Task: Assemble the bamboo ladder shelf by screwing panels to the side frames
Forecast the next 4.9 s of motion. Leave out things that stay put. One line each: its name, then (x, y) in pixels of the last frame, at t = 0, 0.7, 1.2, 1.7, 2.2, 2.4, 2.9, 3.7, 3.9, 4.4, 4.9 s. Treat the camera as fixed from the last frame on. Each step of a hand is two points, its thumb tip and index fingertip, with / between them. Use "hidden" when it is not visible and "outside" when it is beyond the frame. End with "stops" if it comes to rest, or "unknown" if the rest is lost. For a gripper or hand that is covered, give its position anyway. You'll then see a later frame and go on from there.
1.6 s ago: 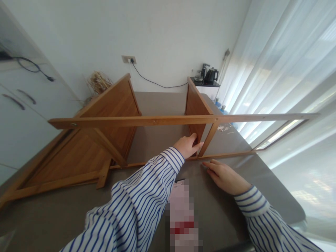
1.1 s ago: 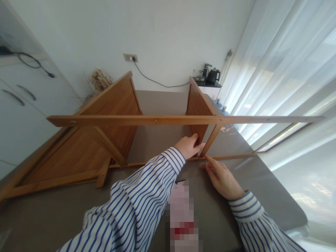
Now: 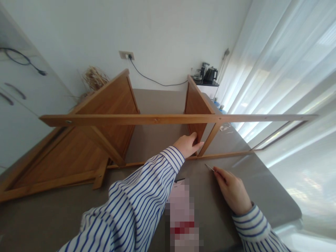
small metal hex key: (209, 167) (200, 165) stops
right hand: (217, 174)/(212, 169) (205, 174)/(204, 179) (203, 172)/(203, 177) (203, 172)/(203, 176) (203, 173)/(204, 177) (203, 172)/(203, 177) (203, 172)/(204, 177) (202, 170)/(202, 176) (201, 171)/(202, 174) (202, 175)/(202, 177) (202, 172)/(203, 176)

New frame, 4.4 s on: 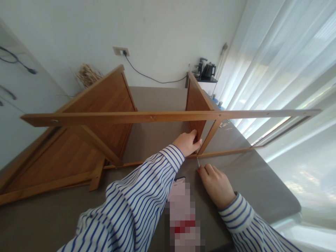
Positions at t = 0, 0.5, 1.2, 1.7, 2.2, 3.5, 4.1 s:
right hand: (202, 172)/(202, 175) (202, 170)/(203, 174) (203, 173)/(204, 174) (203, 171)/(203, 173) (202, 169)/(203, 173) (204, 169)/(201, 172) (203, 166)/(201, 166)

